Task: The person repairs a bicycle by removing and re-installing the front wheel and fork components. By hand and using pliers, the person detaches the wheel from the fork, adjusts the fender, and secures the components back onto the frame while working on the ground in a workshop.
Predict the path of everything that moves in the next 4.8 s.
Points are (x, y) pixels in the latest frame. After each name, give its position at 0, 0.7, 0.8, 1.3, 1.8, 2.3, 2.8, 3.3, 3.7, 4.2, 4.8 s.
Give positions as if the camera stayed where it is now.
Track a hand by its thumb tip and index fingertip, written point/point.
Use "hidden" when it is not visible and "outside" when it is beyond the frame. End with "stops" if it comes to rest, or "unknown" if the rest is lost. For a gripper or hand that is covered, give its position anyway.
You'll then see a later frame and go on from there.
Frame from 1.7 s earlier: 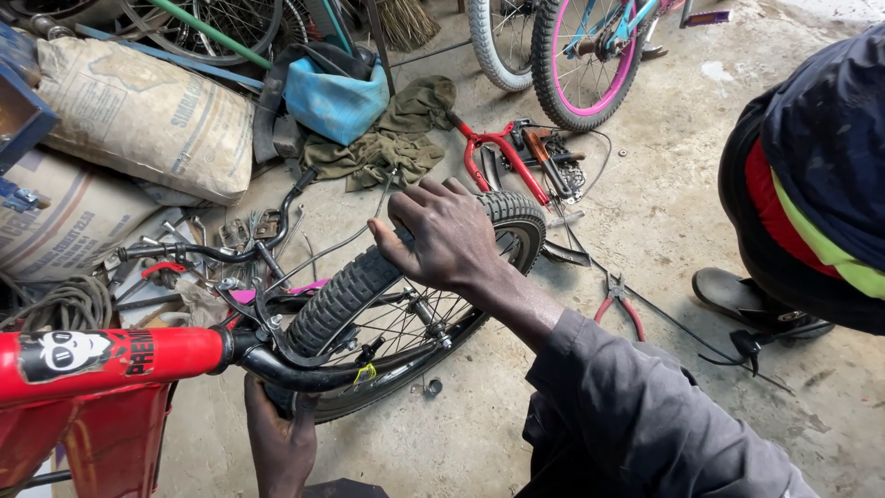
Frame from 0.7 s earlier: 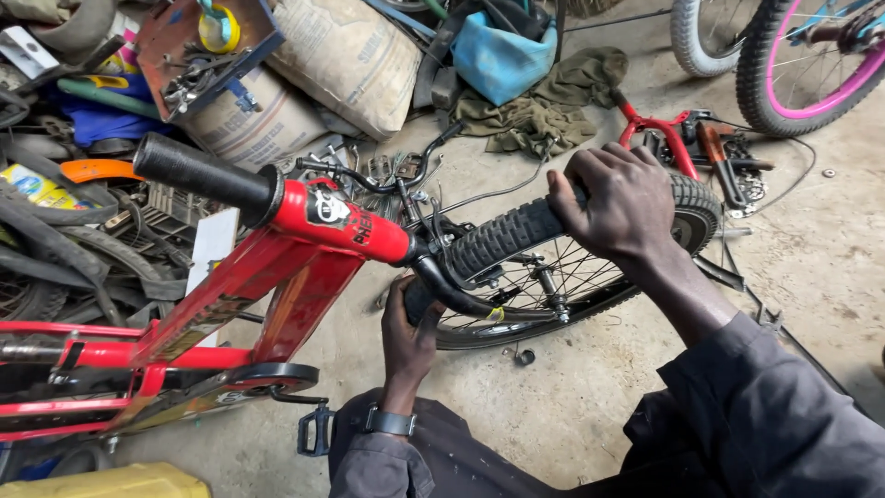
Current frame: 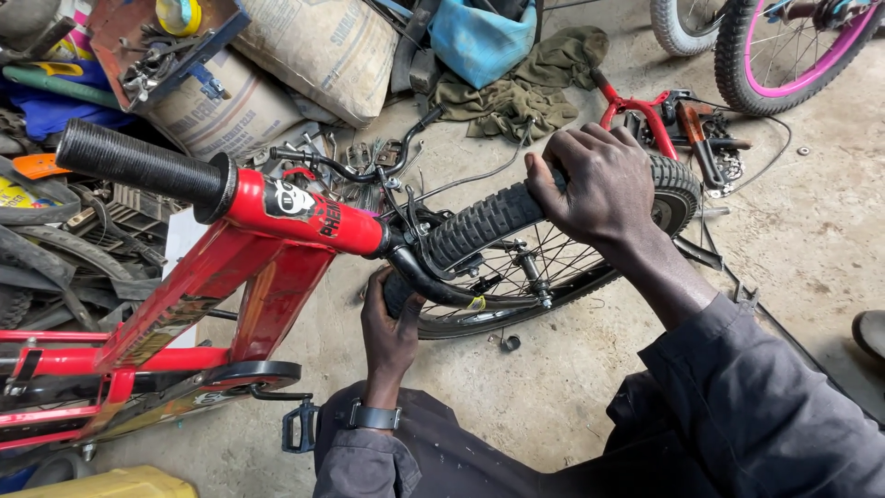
red child's bicycle: (277, 270) (277, 272) (276, 270) (273, 272) (271, 271) (272, 269) (265, 271) (294, 254) (304, 268) (273, 278) (244, 234)
left hand: (416, 288)/(400, 268) (416, 290)/(401, 269) (417, 290)/(402, 269) (414, 290)/(392, 265) (370, 256)/(396, 267) (365, 251)/(392, 252) (365, 247)/(391, 238) (374, 269)/(377, 264) (368, 277)/(377, 280) (370, 272)/(380, 247) (148, 312)/(83, 269)
right hand: (529, 161)/(556, 173) (530, 160)/(557, 172) (528, 160)/(556, 171) (417, 271)/(426, 250) (420, 269)/(431, 261) (418, 267)/(436, 261) (408, 276)/(434, 266) (415, 288)/(432, 269) (428, 289)/(442, 273) (415, 303)/(419, 255) (392, 261)/(395, 216)

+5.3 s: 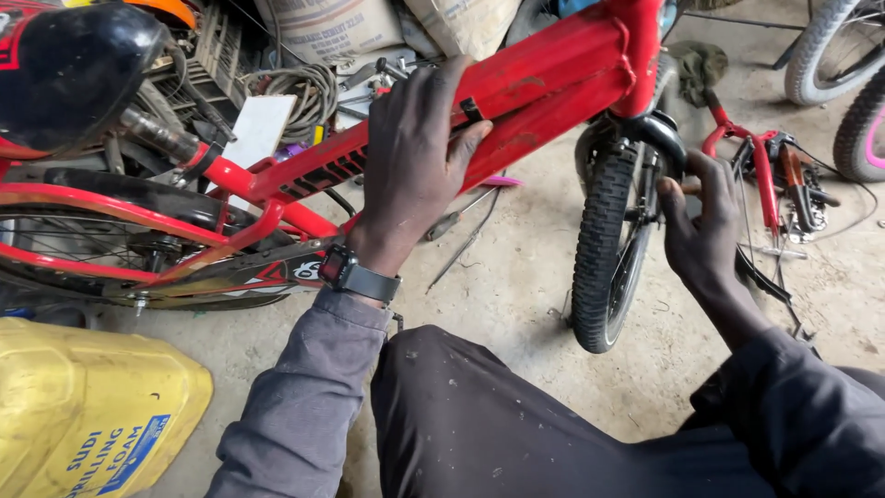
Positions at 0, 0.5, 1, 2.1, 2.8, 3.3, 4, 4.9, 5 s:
red-handled pliers: (802, 351) (802, 351) (802, 351) (802, 351) (802, 351) (791, 329) (654, 213) (615, 214) (617, 209)
left hand: (487, 121)/(465, 57) (496, 128)/(486, 77) (647, 176)/(626, 163) (616, 245)/(596, 222) (736, 257)/(745, 243) (653, 227)/(661, 219) (617, 170)/(623, 161) (611, 193)/(609, 165) (614, 191)/(611, 161)
right hand: (665, 179)/(681, 157) (676, 167)/(685, 132) (709, 175)/(737, 137) (759, 357)/(751, 345) (815, 332)/(818, 343) (804, 342)/(807, 347) (674, 212)/(672, 237) (635, 217)/(615, 237) (638, 213)/(617, 232)

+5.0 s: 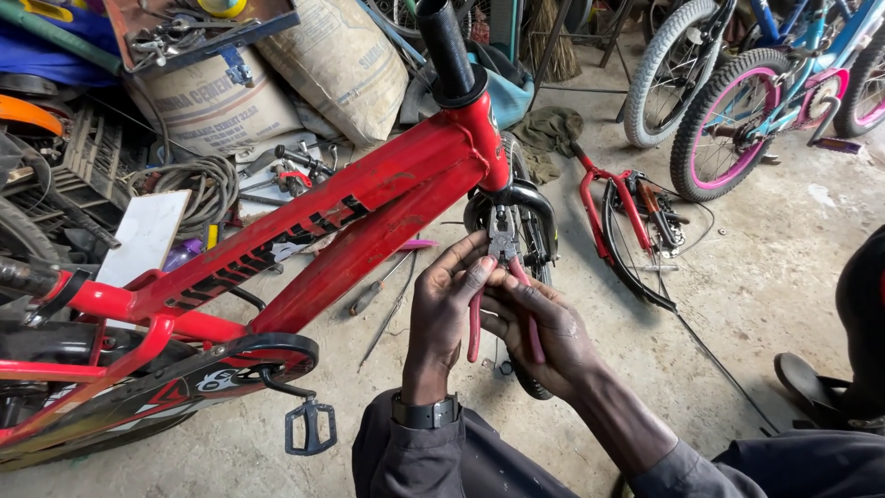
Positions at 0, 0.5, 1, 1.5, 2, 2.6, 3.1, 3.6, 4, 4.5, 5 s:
red-handled pliers: (502, 271) (486, 268) (473, 273) (457, 284) (510, 277) (547, 257) (560, 252) (564, 248) (570, 244) (568, 243) (577, 237)
left hand: (492, 259)/(488, 231) (462, 231)/(449, 203) (476, 226)/(459, 202) (477, 236)/(455, 201) (506, 216)/(497, 227) (514, 215)/(508, 229) (521, 224)/(515, 231) (518, 216)/(510, 224) (499, 205)/(509, 232) (512, 219)/(525, 227) (494, 209)/(520, 230)
right hand: (519, 273)/(505, 292) (509, 258)/(492, 278) (481, 283)/(478, 288) (499, 306)/(490, 280) (550, 299)/(530, 288) (554, 309)/(537, 282) (559, 312)/(546, 278) stops

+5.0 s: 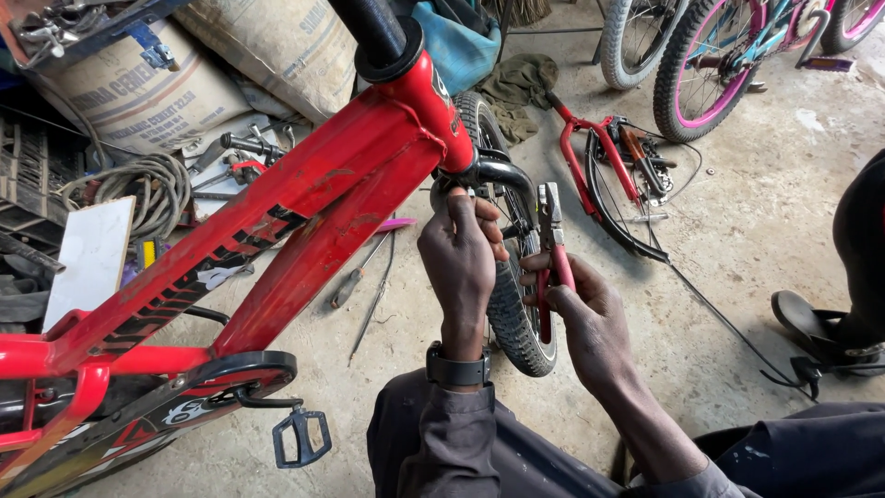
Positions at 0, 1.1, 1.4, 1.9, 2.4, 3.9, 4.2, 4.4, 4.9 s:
red-handled pliers: (553, 249) (552, 256) (547, 254) (533, 269) (596, 275) (589, 339) stops
black fender with wire stays: (604, 214) (604, 214) (604, 214) (604, 214) (604, 214) hidden hidden (690, 280) (521, 284)
left hand: (461, 193)/(493, 214) (464, 190)/(494, 202) (470, 189)/(496, 201) (461, 192)/(487, 208) (601, 255)/(603, 263) (720, 325)/(718, 314) (685, 336)/(634, 238) (677, 359)/(674, 327) (503, 310)/(520, 300)
right hand: (547, 298)/(529, 263) (546, 298)/(529, 264) (542, 301)/(522, 265) (530, 314)/(512, 280) (598, 266)/(594, 284) unknown

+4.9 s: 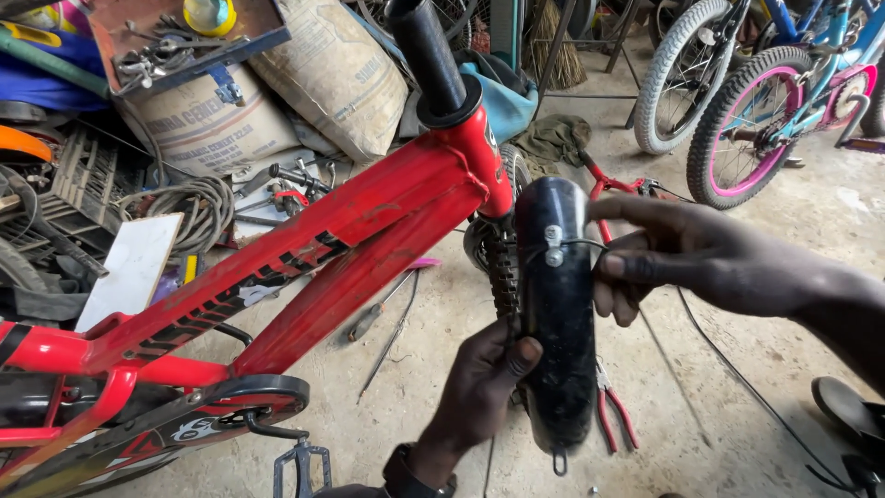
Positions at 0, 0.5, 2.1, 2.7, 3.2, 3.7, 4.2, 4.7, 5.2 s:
black fender with wire stays: (557, 318) (519, 392) outside (780, 345) (641, 370) (603, 341) (576, 328) (569, 301) (553, 284)
left hand: (538, 344)/(553, 337) (511, 364)/(530, 386) (759, 423)/(766, 349) unknown
right hand: (615, 268)/(563, 220) (577, 314)/(546, 316) (835, 300)/(800, 287) unknown

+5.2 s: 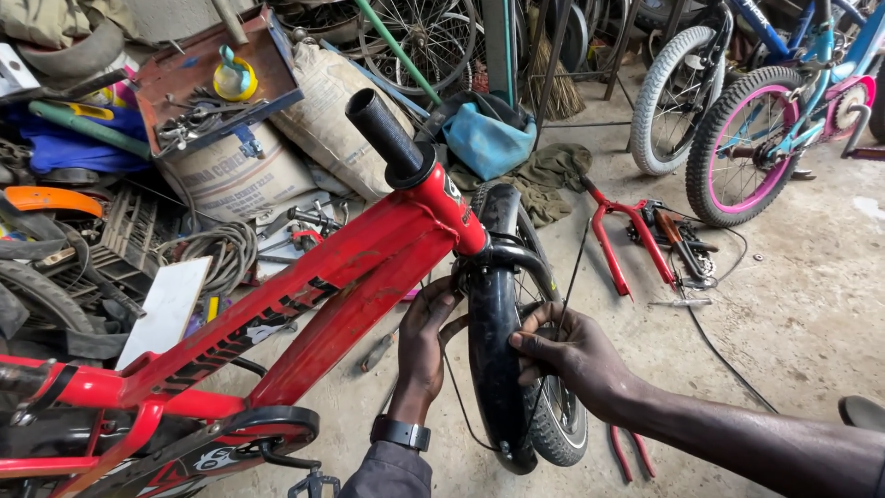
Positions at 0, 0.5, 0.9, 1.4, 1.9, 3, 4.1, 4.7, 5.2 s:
black fender with wire stays: (494, 329) (499, 325) (502, 323) (503, 323) (503, 331) (501, 333) (495, 341) (502, 355) (498, 330)
left hand: (449, 296)/(452, 281) (463, 310)/(461, 305) (479, 314)/(476, 314) (484, 315)/(479, 318) (483, 313)/(480, 319) (477, 323)/(478, 309) (471, 324)/(466, 308) (490, 313)/(484, 309) (474, 310)/(476, 298)
right hand: (513, 338)/(523, 335) (517, 334)/(520, 320) (521, 319)/(523, 314) (521, 321)/(524, 313) (521, 318)/(522, 312) (522, 324)/(521, 302) (523, 321)/(506, 283) (553, 307)/(530, 298) (619, 462)/(613, 455)

